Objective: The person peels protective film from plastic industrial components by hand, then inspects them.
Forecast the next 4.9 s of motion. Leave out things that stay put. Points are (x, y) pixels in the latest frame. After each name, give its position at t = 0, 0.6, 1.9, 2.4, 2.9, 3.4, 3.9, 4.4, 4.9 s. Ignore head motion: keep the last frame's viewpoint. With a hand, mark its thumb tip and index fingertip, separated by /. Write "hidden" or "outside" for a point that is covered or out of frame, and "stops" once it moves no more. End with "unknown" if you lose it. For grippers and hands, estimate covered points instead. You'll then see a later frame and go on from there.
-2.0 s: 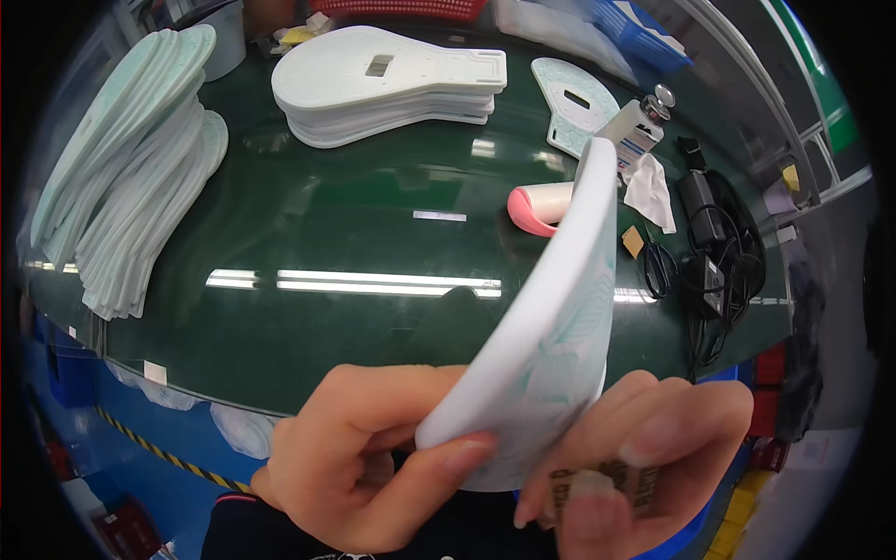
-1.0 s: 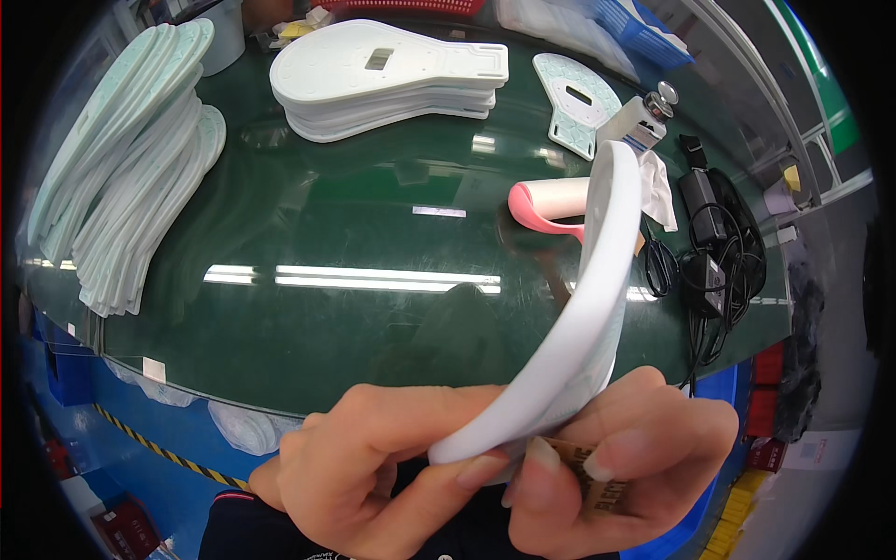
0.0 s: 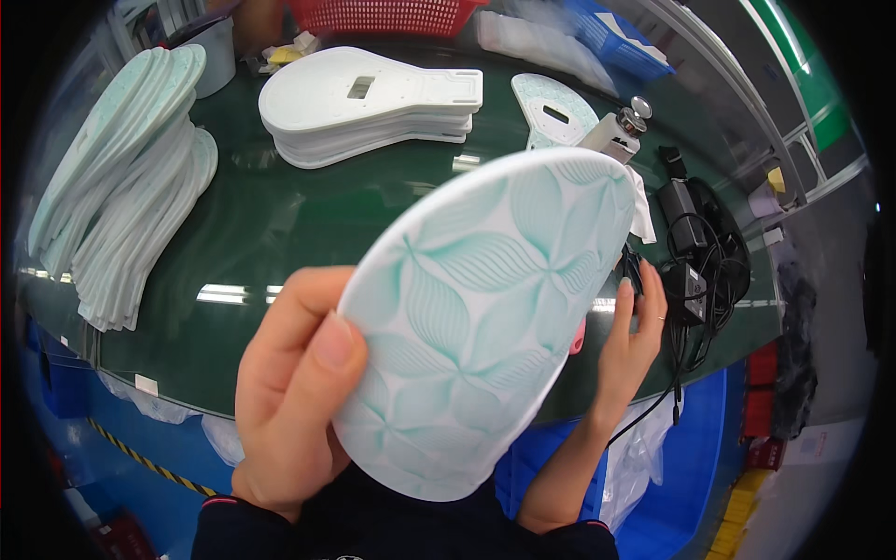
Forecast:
white paddle-shaped panel with teal floral pattern: (469, 329) (396, 267) (485, 407) (498, 418) (496, 319) (490, 402) (570, 395) (495, 362) (549, 415)
left hand: (333, 326)/(382, 280) (271, 169)/(283, 129) (453, 474)/(422, 425) (414, 424)/(423, 452) (239, 333)/(163, 202) (475, 496)/(449, 331) (483, 481)/(501, 403) (448, 394)/(466, 360) (433, 437)/(393, 397)
right hand: (627, 288)/(648, 267) (494, 435)/(469, 378) (490, 449)/(559, 377) (530, 487)/(624, 437) (595, 393)/(680, 325) (606, 383)/(640, 323) (543, 364)/(572, 302) (506, 419)/(624, 319) (640, 362)/(648, 316)

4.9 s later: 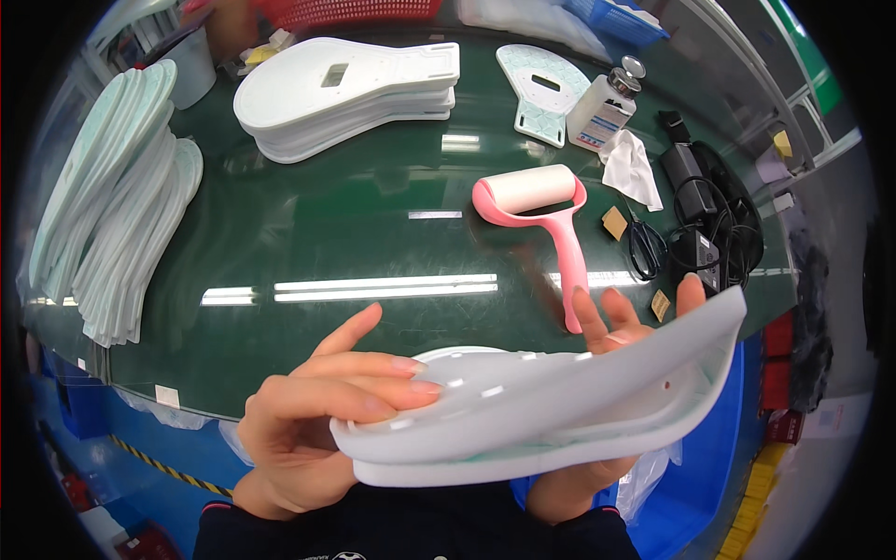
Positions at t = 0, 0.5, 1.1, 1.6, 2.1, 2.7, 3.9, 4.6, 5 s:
white paddle-shaped panel with teal floral pattern: (539, 406) (541, 380) (493, 357) (481, 363) (504, 363) (329, 202) (319, 73) stops
white paddle-shaped panel with teal floral pattern: (81, 154) (81, 154) (81, 154) (81, 154) (81, 154) (81, 154) (81, 154) (46, 197) (417, 270)
left hand: (406, 434)/(357, 395) (399, 432)/(357, 388) (355, 367)/(283, 304) (404, 389)/(270, 304) (441, 465)/(307, 391) (199, 145)/(172, 120) (203, 80)/(176, 43) unknown
right hand: (641, 343)/(651, 290) (600, 365)/(630, 301) (541, 405)/(654, 261) (541, 393)/(638, 275) (526, 374)/(544, 269) (579, 259)/(463, 249) (454, 79)/(485, 52) (363, 401)/(336, 277) (505, 378)/(471, 274)

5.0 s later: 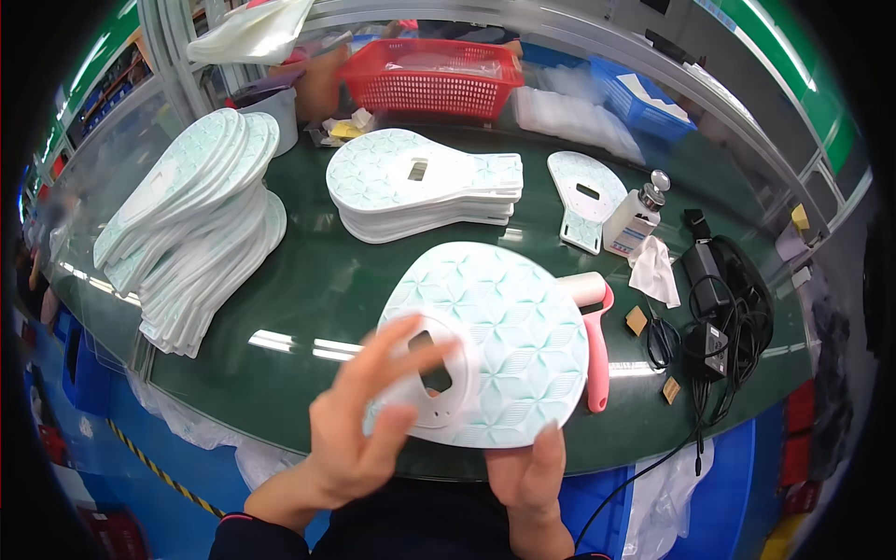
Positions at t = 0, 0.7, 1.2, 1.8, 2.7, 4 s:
white paddle-shaped panel with teal floral pattern: (476, 350) (543, 377) (543, 382) (542, 380) (524, 376) (588, 317)
left hand: (415, 396)/(407, 325) (438, 450)/(443, 403) (430, 458)/(437, 427) (377, 385)/(444, 362) (328, 407)/(363, 348) (475, 473)/(516, 436)
right hand: (544, 429)/(523, 357) (686, 396)/(663, 342) (657, 436)/(673, 382) (678, 423)/(653, 371) (662, 418)/(636, 368) (716, 264)/(648, 220)

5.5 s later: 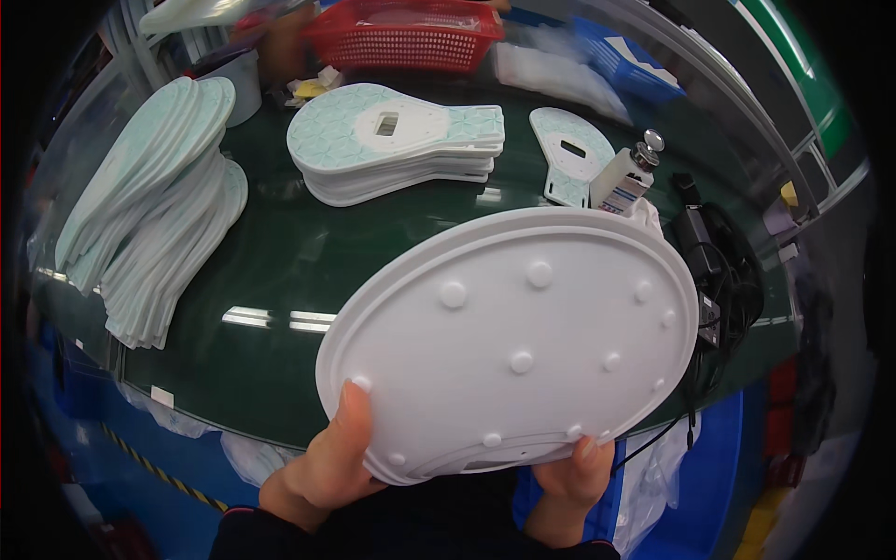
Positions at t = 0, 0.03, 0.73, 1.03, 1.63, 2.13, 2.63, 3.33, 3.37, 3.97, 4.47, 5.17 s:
white paddle-shaped panel with teal floral pattern: (511, 357) (512, 359) (548, 308) (580, 278) (571, 280) (553, 281) (554, 288) (548, 300) (547, 301) (543, 311) (539, 320) (500, 414)
left hand: (350, 382)/(444, 325) (351, 386)/(445, 325) (416, 426)/(416, 324) (472, 509)/(500, 417) (466, 521)/(504, 444) (479, 508)/(514, 446) (469, 538)/(519, 484) (436, 553)/(442, 549) (437, 555)/(434, 552) (479, 507)/(374, 383) (438, 486)/(452, 457) (459, 433)/(440, 444)
right hand: (579, 453)/(561, 364) (582, 452)/(563, 366) (696, 323)/(605, 261) (756, 240)/(650, 157) (756, 196)/(604, 135) (722, 211)/(609, 133) (715, 206)/(635, 142) (695, 222)/(600, 164) (692, 221)/(596, 163) (664, 222)/(557, 167) (611, 321)/(560, 244) (612, 414)/(621, 299)

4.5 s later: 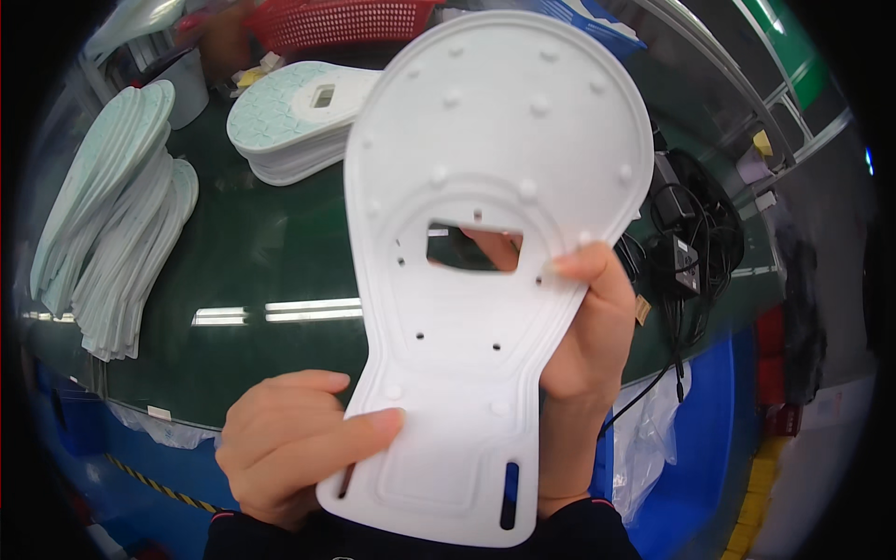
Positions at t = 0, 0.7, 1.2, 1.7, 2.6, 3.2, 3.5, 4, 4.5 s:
white paddle-shaped panel with teal floral pattern: (479, 266) (438, 379) (426, 395) (459, 344) (488, 355) (472, 370) (509, 348) (476, 372) (487, 336)
left hand: (391, 466)/(395, 432) (384, 403)/(368, 417) (404, 431)/(395, 425) (431, 478)/(346, 327) (431, 401)/(450, 326) (343, 396)/(296, 353) (370, 429)/(309, 388) (382, 397)/(364, 352) (380, 370)/(335, 305)
right hand: (569, 263)/(503, 183) (581, 372)/(582, 239) (487, 398)/(500, 357) (576, 368)/(584, 324) (502, 379)/(561, 305) (580, 463)/(602, 273) (528, 423)/(591, 322) (460, 458)/(599, 282) (510, 407)/(590, 296)

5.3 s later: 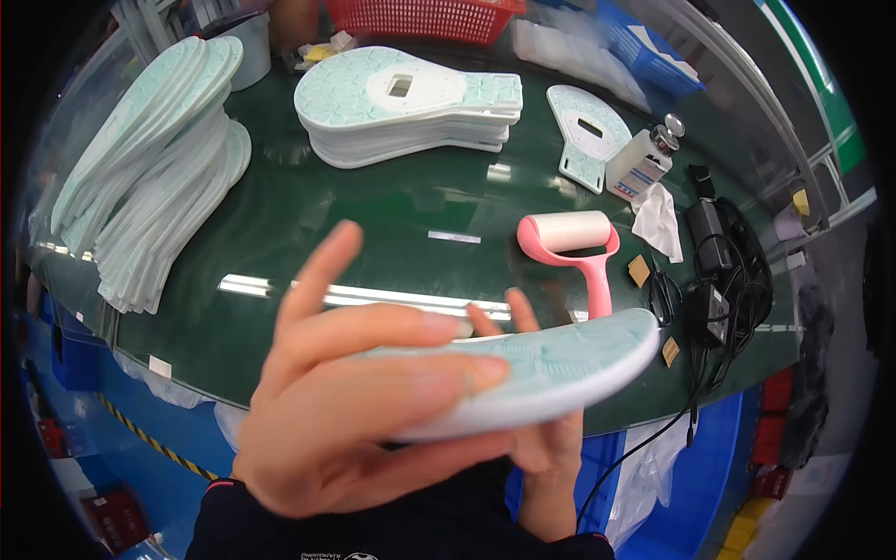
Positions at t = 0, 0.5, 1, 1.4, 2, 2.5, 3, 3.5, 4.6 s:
white paddle-shaped panel with teal floral pattern: (525, 371) (363, 177) (392, 84) (383, 81) (392, 84) stops
white paddle-shaped panel with teal floral pattern: (122, 112) (122, 112) (122, 112) (122, 112) (107, 137) (375, 262) (508, 335) (549, 333) (527, 333)
left hand: (467, 456)/(417, 316) (269, 78)/(271, 48) (307, 91)/(285, 71) (320, 103)/(295, 81) (124, 113)/(123, 104) (207, 209)/(217, 183) (411, 344)/(400, 270) (421, 429)/(417, 367) (331, 433)/(344, 372)
right hand: (576, 348)/(510, 300) (449, 361)/(431, 314) (518, 84)/(544, 69) (494, 92)/(534, 84) (524, 237)/(518, 173) (414, 428)/(438, 325) (608, 396)/(545, 342) (671, 412)/(651, 344) (666, 417)/(630, 346)

